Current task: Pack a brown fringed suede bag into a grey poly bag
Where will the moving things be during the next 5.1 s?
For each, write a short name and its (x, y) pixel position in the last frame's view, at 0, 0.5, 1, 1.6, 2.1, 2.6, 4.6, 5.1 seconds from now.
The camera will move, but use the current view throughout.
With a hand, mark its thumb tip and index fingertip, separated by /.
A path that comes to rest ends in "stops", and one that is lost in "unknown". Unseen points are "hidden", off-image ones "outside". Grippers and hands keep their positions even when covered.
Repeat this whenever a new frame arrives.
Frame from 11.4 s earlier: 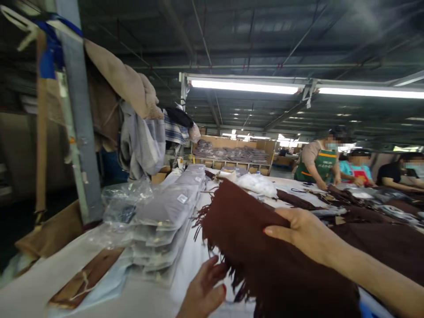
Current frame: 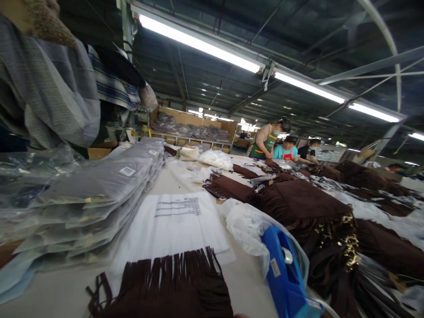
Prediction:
brown fringed suede bag: (167, 299) (158, 310) outside (150, 273) (158, 312) outside hidden outside

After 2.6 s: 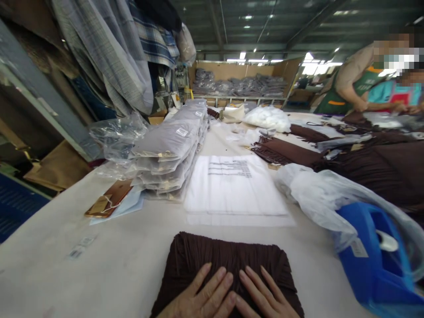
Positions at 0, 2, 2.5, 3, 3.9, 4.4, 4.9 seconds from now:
brown fringed suede bag: (229, 276) hidden (232, 267) (232, 267) (232, 267) (225, 282) (239, 291)
small plastic-wrapped strap packet: hidden hidden (323, 245) (239, 275) (247, 243) (222, 237) (222, 236)
right hand: (249, 309)/(231, 297) (389, 210)/(383, 216) (382, 272)/(355, 261) (266, 262)/(269, 263) (268, 240)/(263, 228) (240, 249)/(236, 228) (239, 249)/(236, 228)

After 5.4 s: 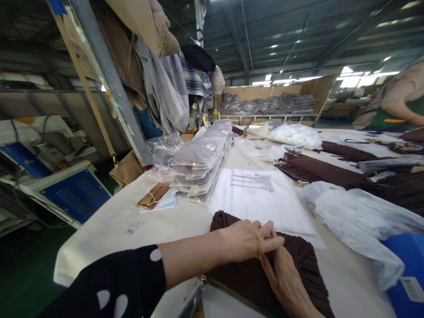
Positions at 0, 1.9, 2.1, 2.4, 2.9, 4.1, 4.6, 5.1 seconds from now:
brown fringed suede bag: (265, 263) (260, 257) (261, 255) (263, 259) (254, 261) (255, 254) stops
small plastic-wrapped strap packet: (266, 238) (255, 239) (254, 239) (255, 241) (251, 249) hidden (253, 253) (253, 253)
translucent grey printed poly bag: (257, 198) (257, 198) (257, 198) (257, 198) (257, 198) (250, 190) (253, 192) (260, 193)
left hand: (266, 250)/(277, 240) (212, 257)/(217, 260) (216, 257)/(219, 263) (209, 278)/(213, 276) (240, 269)/(255, 241) (252, 209)/(250, 207) (226, 193)/(230, 197) (219, 192)/(222, 195)
right hand: (262, 255)/(270, 231) (257, 281)/(251, 245) (259, 279)/(251, 245) (258, 283)/(250, 245) (261, 272)/(258, 241) (262, 202)/(263, 209) (298, 209)/(284, 206) (319, 229)/(313, 223)

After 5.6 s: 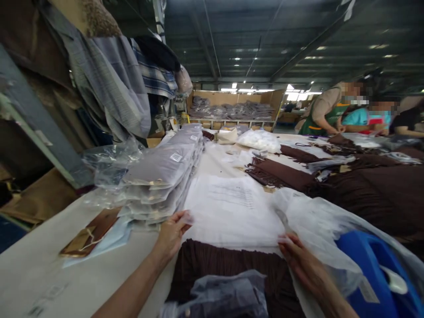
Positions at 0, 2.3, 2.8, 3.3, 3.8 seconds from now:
brown fringed suede bag: (232, 284) (232, 284) (232, 284) (215, 288) (199, 291)
translucent grey printed poly bag: (232, 212) hidden (228, 250) (224, 247) (225, 245)

